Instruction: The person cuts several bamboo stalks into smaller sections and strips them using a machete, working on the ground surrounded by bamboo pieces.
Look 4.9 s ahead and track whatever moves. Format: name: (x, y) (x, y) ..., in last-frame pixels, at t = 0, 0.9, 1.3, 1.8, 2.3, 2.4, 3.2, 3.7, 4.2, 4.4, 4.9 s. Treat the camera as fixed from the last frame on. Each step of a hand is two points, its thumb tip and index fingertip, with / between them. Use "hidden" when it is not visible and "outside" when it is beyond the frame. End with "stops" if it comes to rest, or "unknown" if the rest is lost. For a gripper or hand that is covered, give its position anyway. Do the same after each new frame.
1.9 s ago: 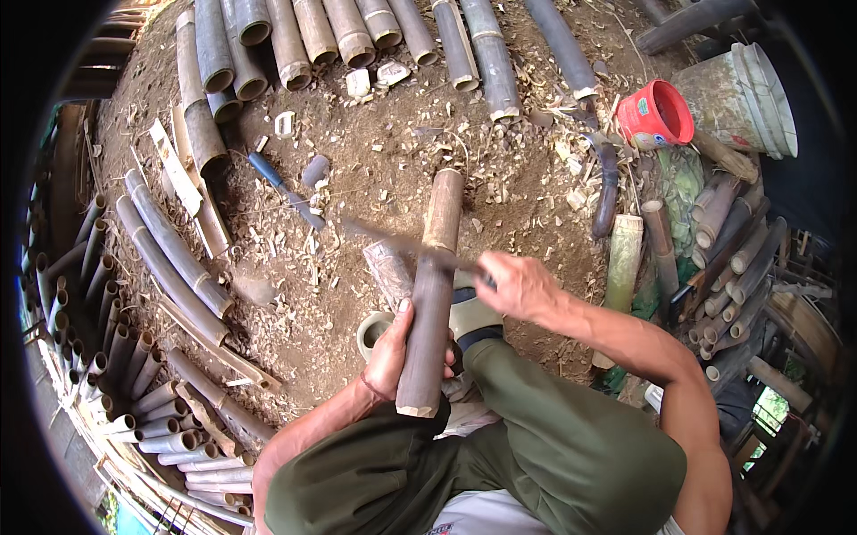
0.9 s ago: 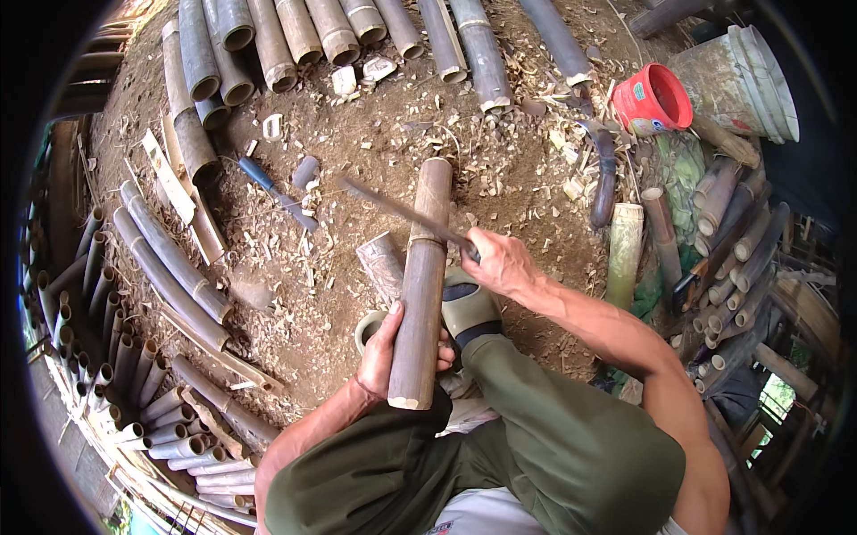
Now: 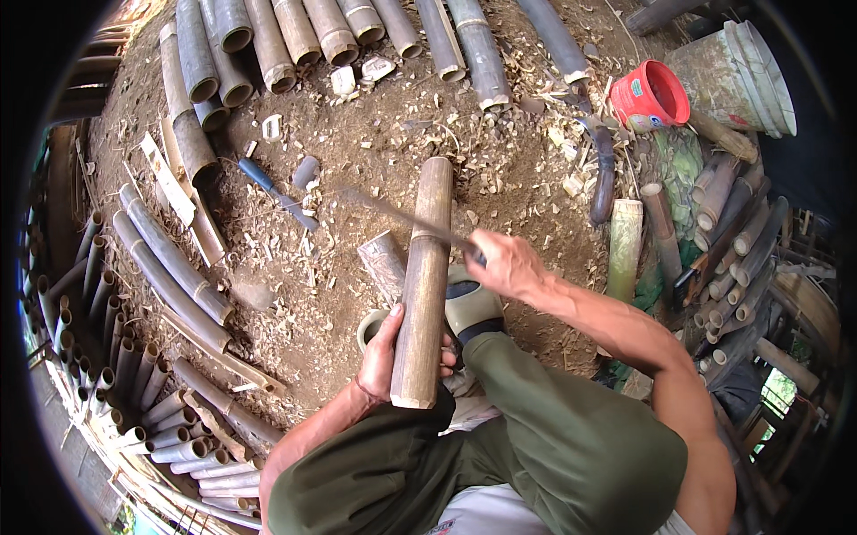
machete: (415, 223) (393, 279) (412, 226) (389, 302) (385, 282) (401, 257) (387, 304) (402, 247) (427, 199) (408, 233) (497, 203)
dark bamboo section with tan end: (426, 272) (423, 267) (428, 266) (424, 269) (423, 268) (424, 271) (424, 269) (424, 269) (426, 269) (425, 267) (398, 198)
left hand: (392, 307)/(441, 322) (387, 303)/(441, 320) (384, 308)/(437, 321) (386, 309)/(435, 325) (388, 308)/(438, 322) (387, 307)/(440, 322) (385, 307)/(437, 323) (389, 307)/(435, 321) (389, 307)/(438, 319) (391, 312)/(437, 322) (451, 334)/(407, 268)
right hand: (466, 263)/(476, 261) (458, 271)/(468, 267) (466, 254)/(474, 252) (453, 270)/(463, 264) (453, 275)/(464, 269) (462, 261)/(471, 255) (454, 268)/(465, 264) (456, 271)/(470, 268) (461, 256)/(472, 251) (463, 253)/(476, 249) (451, 300)/(454, 246)

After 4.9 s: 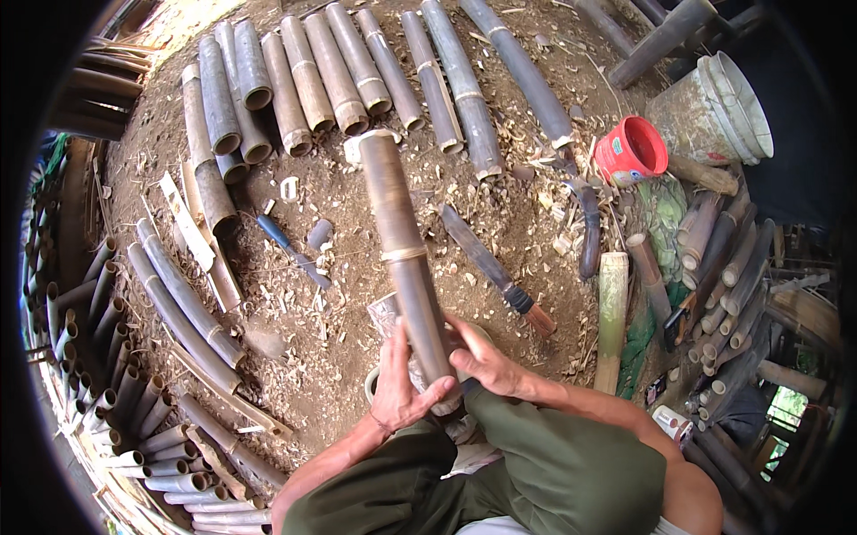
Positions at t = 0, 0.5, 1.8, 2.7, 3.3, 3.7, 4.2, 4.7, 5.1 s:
machete: (490, 265) (490, 265) (446, 292) (391, 348) (346, 350) (361, 334) (342, 323) (389, 343) (376, 337)
dark bamboo section with tan end: (406, 265) (368, 99) (384, 173) stops
brown bamboo section: (230, 443) (230, 443) (335, 427) (331, 407) (332, 418) (342, 425) (338, 425) (344, 415) (343, 428)
left hand: (451, 383)/(411, 325) (316, 349)/(293, 337) (326, 456)/(310, 421) (335, 420)/(301, 416) (340, 432)/(304, 424) (353, 453)/(316, 424) (351, 450)/(314, 433) (351, 439)/(317, 415) (349, 460)/(320, 432)
right hand: (451, 352)/(453, 305) (474, 139)/(486, 103) (500, 347)/(499, 323) (440, 368)/(442, 345) (424, 390)/(422, 362) (427, 372)/(426, 345) (422, 385)/(421, 356) (446, 362)/(447, 341) (436, 369)/(439, 346)

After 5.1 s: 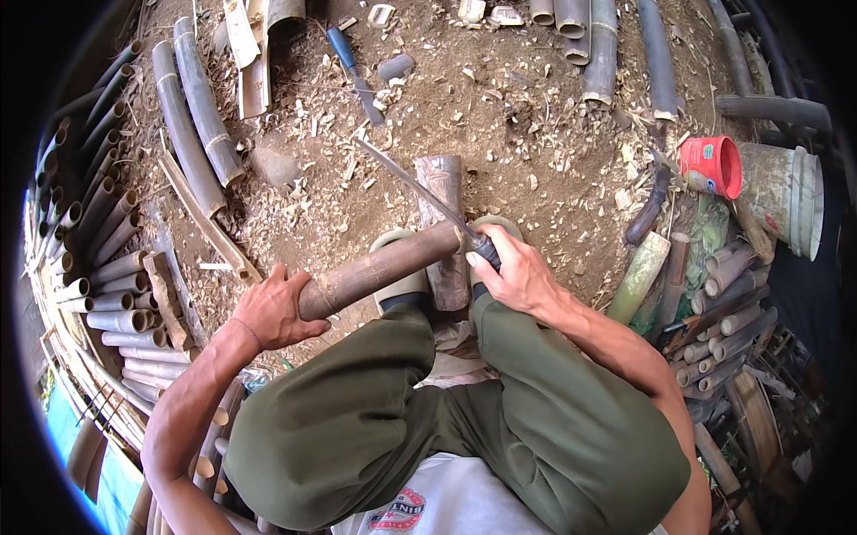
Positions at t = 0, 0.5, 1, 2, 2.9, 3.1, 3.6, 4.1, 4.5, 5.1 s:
machete: (422, 193) (403, 159) (418, 210) (434, 212) (438, 210) (405, 163) (398, 186) (391, 186) (428, 198) (401, 162)
left hand: (325, 331)/(300, 288) (320, 328)/(293, 295) (320, 322)/(294, 289) (313, 325)/(294, 280) (305, 321)/(290, 280) (302, 326)/(289, 283) (304, 339)/(284, 292) (305, 336)/(279, 301) (308, 342)/(286, 291) (302, 333)/(275, 298)

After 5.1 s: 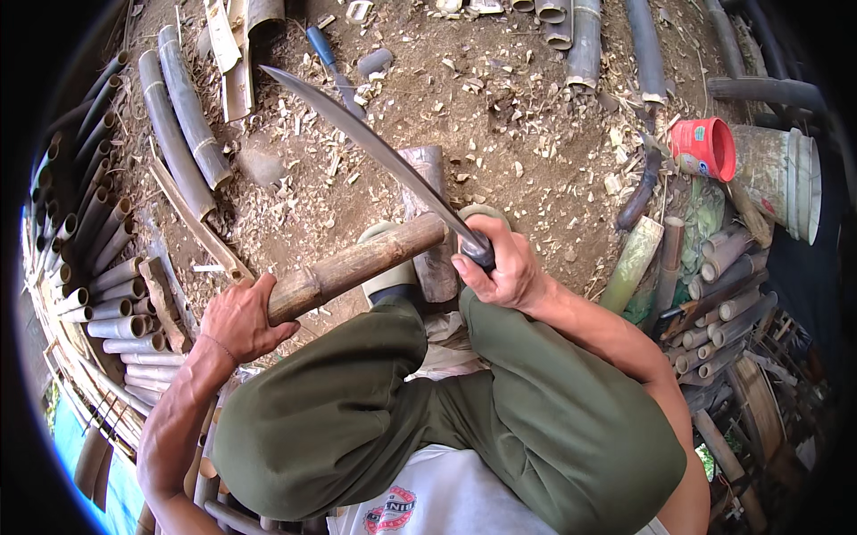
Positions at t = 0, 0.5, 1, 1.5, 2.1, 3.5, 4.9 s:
machete: (382, 154) (414, 200) (581, 119) (426, 274) (619, 185) (455, 145) (487, 195)
brown bamboo section: (325, 280) (326, 278) (385, 187) (499, 222) (488, 180) (476, 209) (519, 227)
left hand: (292, 327)/(265, 293) (288, 331)/(268, 293) (351, 307)/(344, 199) (496, 326)/(480, 270) (504, 246)/(477, 200) (469, 287)/(424, 233) (473, 237)/(517, 261)
right hand: (454, 259)/(464, 230) (465, 243)/(477, 226) (568, 196)/(571, 189) (510, 277)/(522, 267) (597, 244)/(592, 240) (500, 223)/(518, 219) (538, 254)/(552, 247)

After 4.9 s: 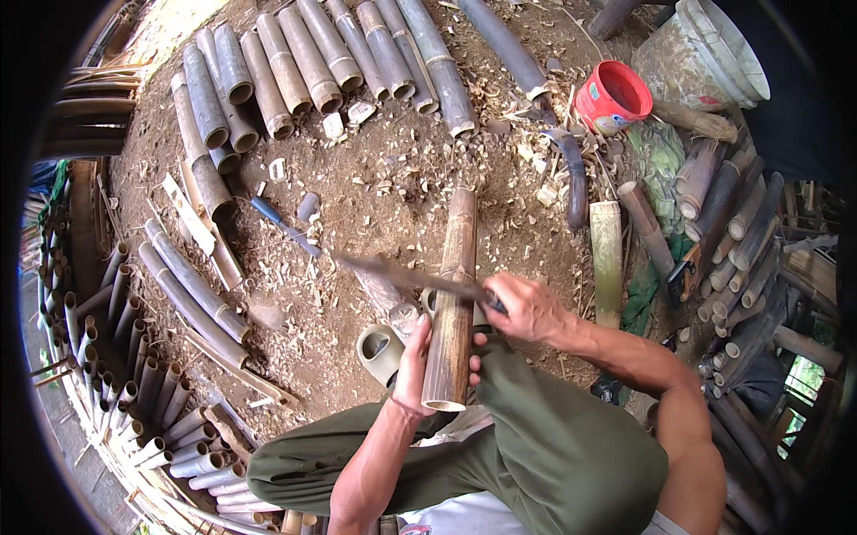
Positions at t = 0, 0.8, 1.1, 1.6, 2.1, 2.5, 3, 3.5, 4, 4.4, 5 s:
machete: (418, 278) (442, 246) (434, 261) (428, 246) (428, 257) (406, 275) (421, 246) (416, 241) (402, 267) (397, 269) (369, 310)
brown bamboo section: (455, 290) (454, 292) (448, 292) (445, 289) (440, 288) (433, 291) (429, 286) (423, 285) (419, 283) stops
left hand: (419, 317)/(469, 317) (416, 324)/(470, 329) (412, 321)/(465, 331) (410, 326)/(467, 332) (403, 327)/(457, 329) (401, 327)/(455, 329) (400, 328)/(449, 330) (389, 330)/(440, 336) (392, 330)/(443, 331) (382, 329)/(436, 328) (379, 325)/(439, 325)
right hand: (483, 303)/(494, 291) (490, 288)/(498, 285) (488, 286)/(498, 282) (482, 293)/(488, 285) (476, 284)/(488, 278) (468, 299)/(477, 291) (466, 283)/(475, 275) (464, 279)/(470, 271) (454, 286)/(464, 283) (453, 290)/(462, 284) (437, 306)/(447, 297)

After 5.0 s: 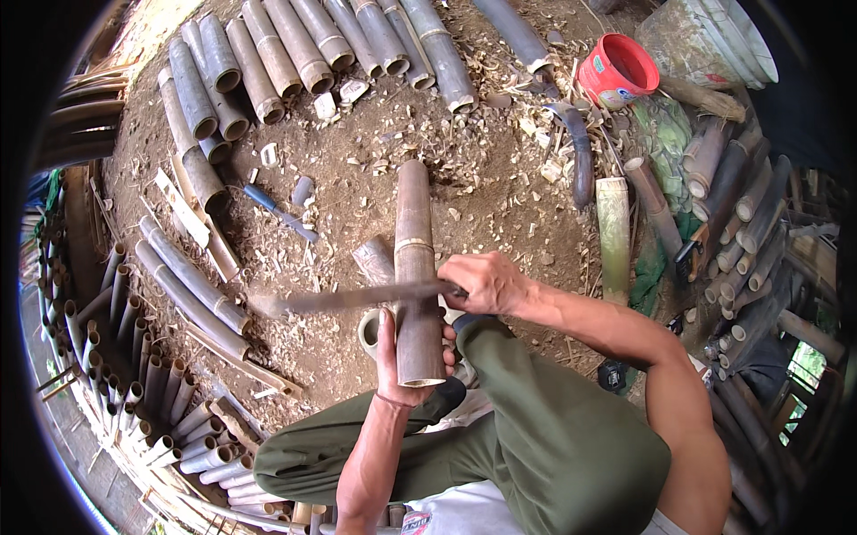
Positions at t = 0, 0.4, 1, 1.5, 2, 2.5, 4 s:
machete: (368, 296) (406, 221) (406, 226) (421, 204) (468, 193) (488, 207) (371, 288)
brown bamboo section: (415, 261) (420, 259) (419, 260) (416, 258) (393, 303) (357, 337) (343, 361)
left hand: (379, 311)/(442, 308) (390, 314)/(445, 312) (385, 310)/(439, 306) (388, 312)/(444, 305) (384, 359)/(439, 336) (406, 332)/(414, 339) (346, 383)/(314, 384)
right hand: (439, 289)/(449, 278) (461, 256)/(467, 246) (455, 259)/(465, 251) (463, 249)/(474, 245) (472, 251)/(465, 251) (498, 262)/(494, 258) (431, 309)/(431, 287)

